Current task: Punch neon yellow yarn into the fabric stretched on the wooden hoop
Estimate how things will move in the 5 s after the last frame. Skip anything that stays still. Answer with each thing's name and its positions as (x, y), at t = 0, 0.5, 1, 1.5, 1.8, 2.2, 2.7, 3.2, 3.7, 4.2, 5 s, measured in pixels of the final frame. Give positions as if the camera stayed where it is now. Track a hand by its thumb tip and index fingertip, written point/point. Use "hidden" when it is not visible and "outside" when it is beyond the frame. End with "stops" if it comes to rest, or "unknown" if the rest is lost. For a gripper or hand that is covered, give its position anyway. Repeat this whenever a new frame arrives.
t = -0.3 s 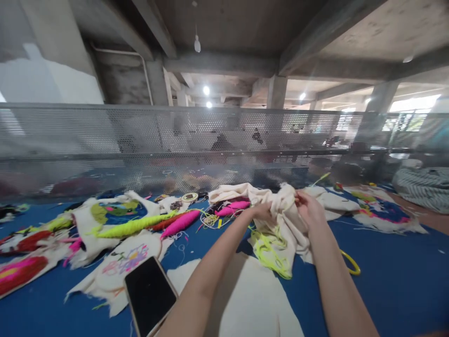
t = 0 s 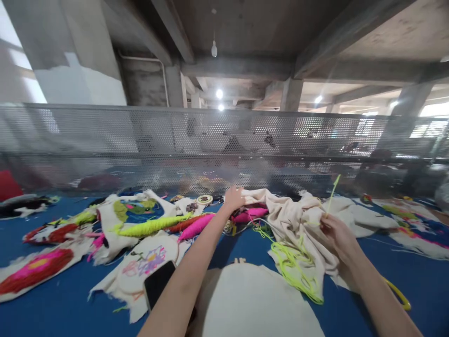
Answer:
pink punch needle: hidden (239, 215) (233, 212) (226, 209) (221, 206) (207, 202) (209, 225) (200, 220) (207, 226) (223, 241) (219, 239)
neon yellow yarn strand: (295, 267) (290, 263) (292, 265) (292, 267) (294, 270) (303, 290) (296, 275) (296, 277) (288, 279) (288, 281) (291, 283)
thin wire threader: (330, 199) (326, 198) (326, 197) (328, 192) (397, 175) (303, 151) (283, 199) (264, 245) (246, 288) (250, 318) (241, 278)
large crumpled cream cloth: (295, 223) (298, 225) (297, 223) (309, 231) stops
left hand: (249, 201)/(249, 195) (265, 217)/(264, 210) (258, 209)/(258, 207) (243, 214)/(241, 210) (222, 209)/(220, 206) (210, 208)/(214, 211) (218, 235)/(221, 231) (211, 233)/(215, 229) (213, 233)/(217, 234) (229, 254)/(232, 258) (228, 251)/(231, 253)
right hand: (318, 219)/(318, 217) (314, 218)/(312, 213) (314, 221)/(314, 217) (320, 220)/(320, 220) (351, 202)/(348, 202) (290, 196)/(285, 195) (249, 255)/(247, 262) (245, 259)/(238, 257) (243, 298)/(232, 290) (239, 276)/(230, 279) (238, 264)/(233, 275)

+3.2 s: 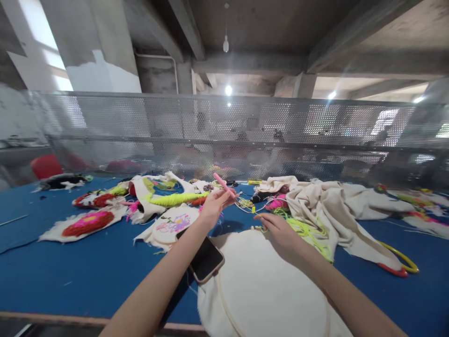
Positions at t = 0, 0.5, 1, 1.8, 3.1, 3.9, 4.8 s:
pink punch needle: (223, 184) (228, 191) (243, 200) (240, 200) (211, 179) (211, 191) (214, 194)
neon yellow yarn strand: (309, 233) (302, 227) (302, 228) (305, 230) (314, 228) (316, 228) (311, 231)
thin wire threader: (282, 199) (265, 236) (269, 256) (260, 229) (254, 197) (254, 192) (244, 212)
left hand: (234, 192)/(236, 193) (234, 196)/(238, 197) (250, 208)/(252, 212) (249, 206)/(251, 210) (222, 186)/(220, 189) (221, 191)/(218, 187) (208, 185)/(213, 185)
right hand: (262, 220)/(254, 221) (263, 241)/(251, 240) (258, 226)/(250, 230) (257, 219)/(252, 228) (270, 214)/(273, 224) (271, 213)/(273, 223) (264, 224)/(269, 235)

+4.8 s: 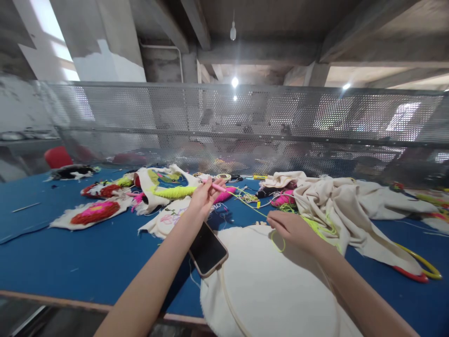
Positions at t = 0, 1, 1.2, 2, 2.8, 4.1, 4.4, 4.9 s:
pink punch needle: (217, 187) (235, 193) (236, 194) (252, 209) (253, 210) (198, 188) (213, 189) (265, 218)
neon yellow yarn strand: (321, 228) (320, 229) (322, 229) (319, 230) (317, 230) (316, 233) (311, 232) (323, 230)
thin wire threader: (249, 206) (256, 210) (258, 211) hidden hidden hidden hidden hidden
left hand: (212, 178)/(217, 177) (233, 188)/(234, 182) (236, 187)/(234, 188) (253, 202)/(250, 202) (253, 203)/(251, 200) (195, 182)/(195, 183) (214, 179)/(219, 180) (266, 216)/(266, 228)
right hand: (270, 219)/(275, 230) (270, 220)/(274, 229) (269, 219)/(274, 229) (264, 222)/(266, 233) (264, 223)/(265, 232) (307, 197)/(306, 200) (291, 203)/(290, 205) (270, 213)/(264, 211)

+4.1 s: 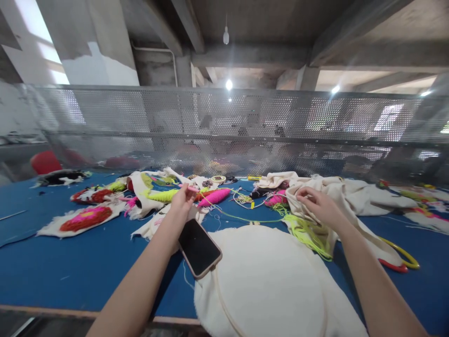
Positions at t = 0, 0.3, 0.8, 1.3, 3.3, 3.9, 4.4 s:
pink punch needle: (192, 191) (207, 192) (257, 219) (250, 212) (245, 215) (218, 185) (224, 188)
left hand: (189, 185)/(189, 186) (208, 182)/(213, 182) (257, 216)/(258, 228) (252, 210)/(254, 222) (246, 200)/(246, 206) (223, 180)/(225, 185) (230, 185)/(230, 193)
right hand: (297, 197)/(296, 200) (282, 203)/(282, 205) (262, 213)/(257, 212) (280, 197)/(280, 202) (262, 219)/(257, 214) (286, 208)/(284, 207) (261, 211)/(264, 213)

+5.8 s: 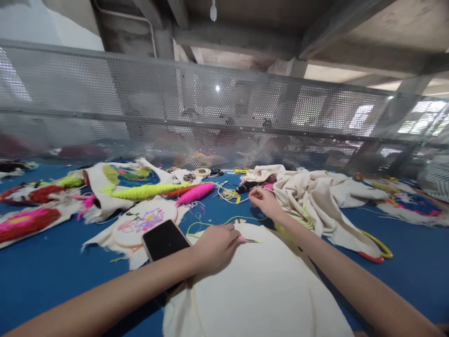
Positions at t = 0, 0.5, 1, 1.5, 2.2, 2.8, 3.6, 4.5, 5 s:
pink punch needle: (242, 240) (235, 231) (238, 232) (238, 233) (238, 231) (237, 231) (237, 224) (240, 227) (237, 222)
neon yellow yarn strand: (298, 221) (294, 221) (293, 226) (293, 227) (291, 225) (297, 225) (291, 225) stops
left hand: (243, 238)/(240, 246) (237, 230)/(238, 235) (239, 232)/(238, 234) (238, 232)/(238, 235) (238, 232)/(238, 235) (237, 231)/(238, 235) (233, 231)/(239, 226) (235, 234)/(241, 229) (234, 227)/(240, 227)
right hand: (249, 198)/(249, 198) (248, 208)/(248, 209) (253, 218)/(252, 220) (252, 220)/(251, 222) (251, 222)/(249, 225) (260, 210)/(257, 211) (250, 225)/(249, 221) (253, 224)/(257, 226) (253, 223)/(252, 217)

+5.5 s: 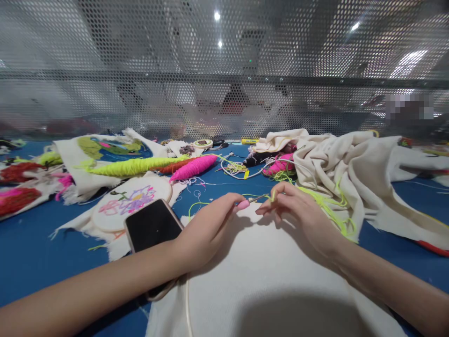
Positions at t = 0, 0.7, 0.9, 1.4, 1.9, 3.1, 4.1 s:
pink punch needle: (243, 204) (243, 205) (242, 204) (242, 204) (242, 204) (243, 204) (237, 197)
neon yellow yarn strand: (331, 209) (332, 208) (331, 208) (332, 208) (340, 210) stops
left hand: (239, 209)/(247, 209) (239, 209)/(247, 208) (239, 208)/(246, 207) (239, 207)/(246, 209) (238, 208)/(245, 208) (238, 209)/(247, 207) (235, 199)/(240, 203)
right hand: (276, 191)/(275, 203) (269, 203)/(260, 210) (279, 194)/(259, 211) (274, 193)/(275, 212) (300, 177)/(281, 219) (284, 187)/(287, 219) (270, 197)/(267, 203)

